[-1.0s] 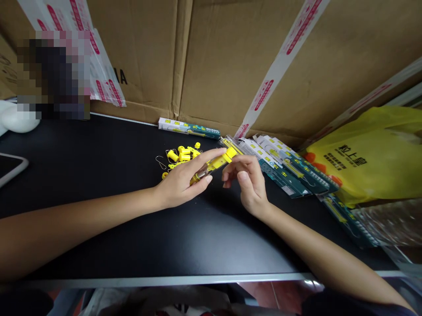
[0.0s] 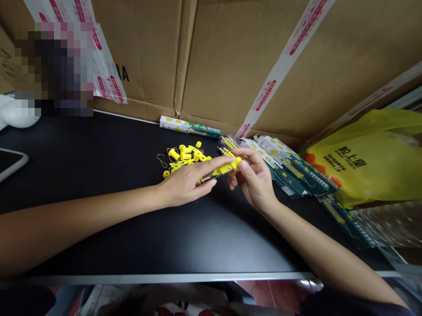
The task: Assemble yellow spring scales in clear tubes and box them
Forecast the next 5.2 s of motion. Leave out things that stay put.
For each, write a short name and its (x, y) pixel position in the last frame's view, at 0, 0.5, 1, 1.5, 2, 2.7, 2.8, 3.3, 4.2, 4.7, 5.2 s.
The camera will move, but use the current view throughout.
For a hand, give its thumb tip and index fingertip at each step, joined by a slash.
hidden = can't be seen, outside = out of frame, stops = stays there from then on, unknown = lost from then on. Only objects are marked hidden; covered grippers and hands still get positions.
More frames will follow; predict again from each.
right hand: (240, 163)/(235, 157) (244, 162)/(238, 158) (241, 163)/(236, 157) (244, 165)/(245, 167) (240, 167)/(239, 167) (238, 169)/(237, 165) (239, 169)/(241, 168) (237, 169)/(234, 165) (233, 172)/(230, 161) (234, 169)/(229, 162) (235, 169)/(233, 166)

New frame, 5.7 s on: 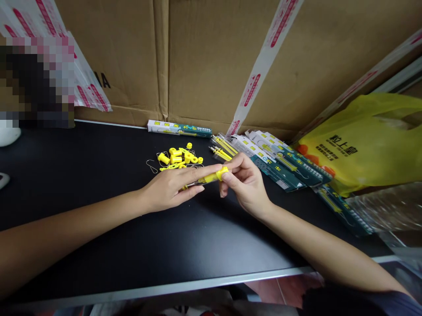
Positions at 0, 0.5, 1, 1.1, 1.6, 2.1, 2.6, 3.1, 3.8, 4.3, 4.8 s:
yellow spring scale in clear tube: (199, 182) (198, 175) (185, 164) (184, 163) (187, 165) (187, 164) (188, 165) (189, 165) (190, 169) (189, 163) (191, 165)
left hand: (200, 189)/(219, 167) (198, 184)/(217, 161) (193, 173)/(201, 142) (192, 172)/(199, 141) (195, 173)/(206, 143) (195, 172)/(204, 143) (196, 173)/(206, 143) (194, 174)/(206, 145) (191, 177)/(204, 149) (191, 173)/(201, 141) (193, 175)/(206, 150)
right hand: (222, 174)/(227, 172) (223, 172)/(220, 165) (207, 150)/(204, 146) (205, 147)/(202, 144) (210, 147)/(211, 149) (209, 147)/(204, 145) (210, 148)/(214, 150) (209, 155)/(212, 152) (211, 161)/(212, 159) (207, 158)/(205, 150) (205, 163)/(202, 150)

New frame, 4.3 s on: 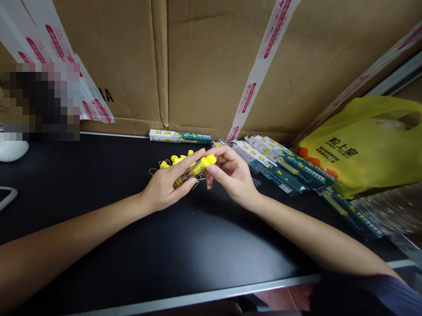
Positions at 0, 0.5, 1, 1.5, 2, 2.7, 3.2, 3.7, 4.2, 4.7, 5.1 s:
yellow spring scale in clear tube: (191, 172) (193, 174) (193, 175) (193, 178) (189, 181) (190, 183) (190, 181) (193, 179) (200, 179) (200, 184) (199, 185)
left hand: (193, 181)/(202, 150) (195, 183)/(207, 159) (196, 182)/(209, 162) (196, 184)/(208, 163) (197, 186)/(200, 166) (196, 186)/(200, 173) (196, 183)/(200, 172) (196, 185)/(201, 168) (198, 201)/(208, 182) (198, 224)/(186, 212) (198, 226)/(185, 213)
right hand: (208, 167)/(206, 158) (207, 172)/(203, 159) (208, 169)/(210, 165) (208, 171)/(216, 170) (207, 183)/(211, 173) (208, 192)/(211, 180) (210, 185)/(212, 173) (214, 174)/(217, 169) (228, 157)/(227, 158) (229, 160)/(222, 161) (226, 161)/(223, 163)

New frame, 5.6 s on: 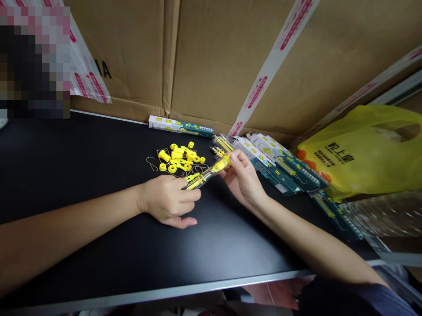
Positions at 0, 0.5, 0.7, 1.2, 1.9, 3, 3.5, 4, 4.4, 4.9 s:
yellow spring scale in clear tube: (200, 179) (200, 177) (199, 177) (199, 178) (204, 180) (194, 154) (190, 180) (189, 180) (181, 175) (183, 177)
left hand: (195, 220)/(182, 206) (196, 216)/(184, 205) (194, 200)/(196, 196) (196, 183)/(210, 162) (198, 186)/(211, 173) (195, 164)/(200, 143) (194, 167)/(201, 167) (194, 168)/(201, 171) (189, 160)/(194, 159) (193, 162)/(196, 160)
right hand: (231, 155)/(232, 160) (230, 154)/(229, 158) (230, 153)/(228, 149) (230, 156)/(227, 149) (231, 168)/(227, 170) (231, 167)/(226, 162) (205, 181)/(199, 176) (200, 173)/(197, 173) (212, 159)/(213, 160) (214, 158)/(215, 162)

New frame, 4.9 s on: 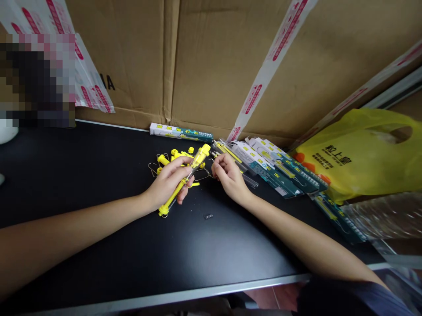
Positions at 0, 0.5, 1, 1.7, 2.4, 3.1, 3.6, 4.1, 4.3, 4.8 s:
U-shaped metal wire handle: hidden (207, 181) (207, 181) (207, 181) (209, 182) (213, 170) (202, 178) (222, 201) (216, 206) (228, 188)
left hand: (193, 167)/(195, 165) (190, 164)/(192, 163) (187, 162)/(189, 162) (190, 163)/(191, 162) (190, 164)/(192, 163) (195, 169)/(193, 164) (207, 187)/(199, 167) (202, 179)/(196, 165) (203, 180)/(197, 164) (201, 177)/(200, 165)
right hand: (213, 163)/(214, 166) (207, 226)/(205, 227) (195, 166)/(199, 164) (212, 186)/(209, 178) (217, 181)/(218, 181) (218, 171)/(218, 164) (208, 180)/(210, 178) (211, 183)/(213, 181) (199, 195)/(205, 195) (214, 181)/(222, 182)

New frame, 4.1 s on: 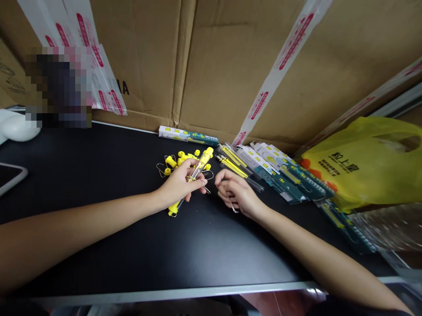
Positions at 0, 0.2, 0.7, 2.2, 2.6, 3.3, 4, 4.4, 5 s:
yellow spring scale in clear tube: (191, 181) (192, 180) (195, 180) (197, 181) (188, 199) (186, 203) (182, 208) stops
U-shaped metal wire handle: (229, 201) (223, 206) (235, 190) (229, 192) (227, 190) stops
left hand: (209, 180)/(204, 166) (210, 181)/(204, 165) (209, 178)/(208, 167) (209, 182)/(209, 173) (208, 189)/(201, 194) (209, 187)/(207, 190) (211, 191)/(203, 195) (215, 195)/(204, 196) (215, 189)/(204, 196)
right hand: (218, 184)/(219, 182) (206, 195)/(212, 196) (221, 183)/(228, 185) (227, 193)/(227, 185) (228, 178)/(228, 180) (230, 182)/(228, 181) (232, 181)/(230, 182) (230, 182)/(227, 182) (231, 185)/(227, 184)

